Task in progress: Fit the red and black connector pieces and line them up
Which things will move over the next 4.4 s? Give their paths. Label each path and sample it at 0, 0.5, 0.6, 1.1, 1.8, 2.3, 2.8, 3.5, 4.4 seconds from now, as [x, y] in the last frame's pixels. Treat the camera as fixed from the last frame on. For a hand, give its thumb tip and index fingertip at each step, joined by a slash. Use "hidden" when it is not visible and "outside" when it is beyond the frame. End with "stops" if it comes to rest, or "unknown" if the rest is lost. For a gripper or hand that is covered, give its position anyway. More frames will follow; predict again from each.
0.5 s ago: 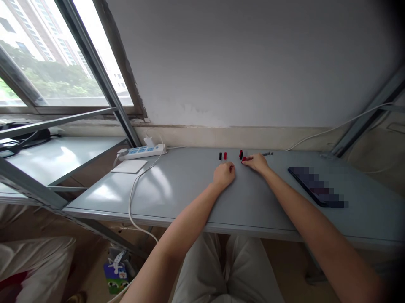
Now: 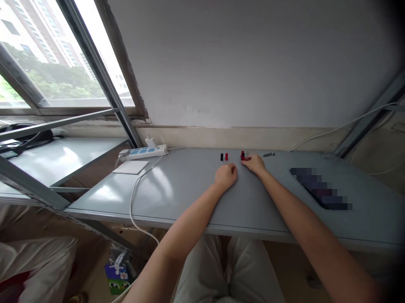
bright red connector piece: [227, 157] [227, 157] [227, 157] [227, 157] [229, 159] [231, 161] [233, 162] [233, 166] [239, 167]
small red and black piece: [249, 158] [249, 160] [250, 161] [251, 160] [250, 160] [249, 161] [241, 163] [242, 165] [253, 164]
left hand: [235, 169]/[236, 171] [235, 170]/[236, 171] [235, 170]/[236, 172] [236, 171]/[237, 173] [231, 167]/[225, 149] [230, 160]/[232, 160] [230, 162]/[234, 160] [230, 164]/[234, 163] [236, 166]/[238, 165]

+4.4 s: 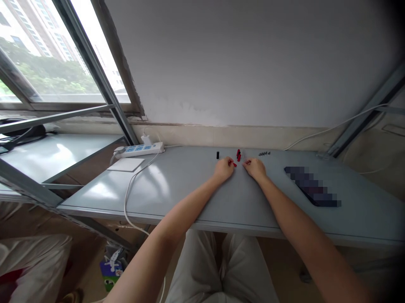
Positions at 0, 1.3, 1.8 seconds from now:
left hand: [231, 164]/[234, 163] [241, 162]/[237, 159] [220, 157]/[222, 151]

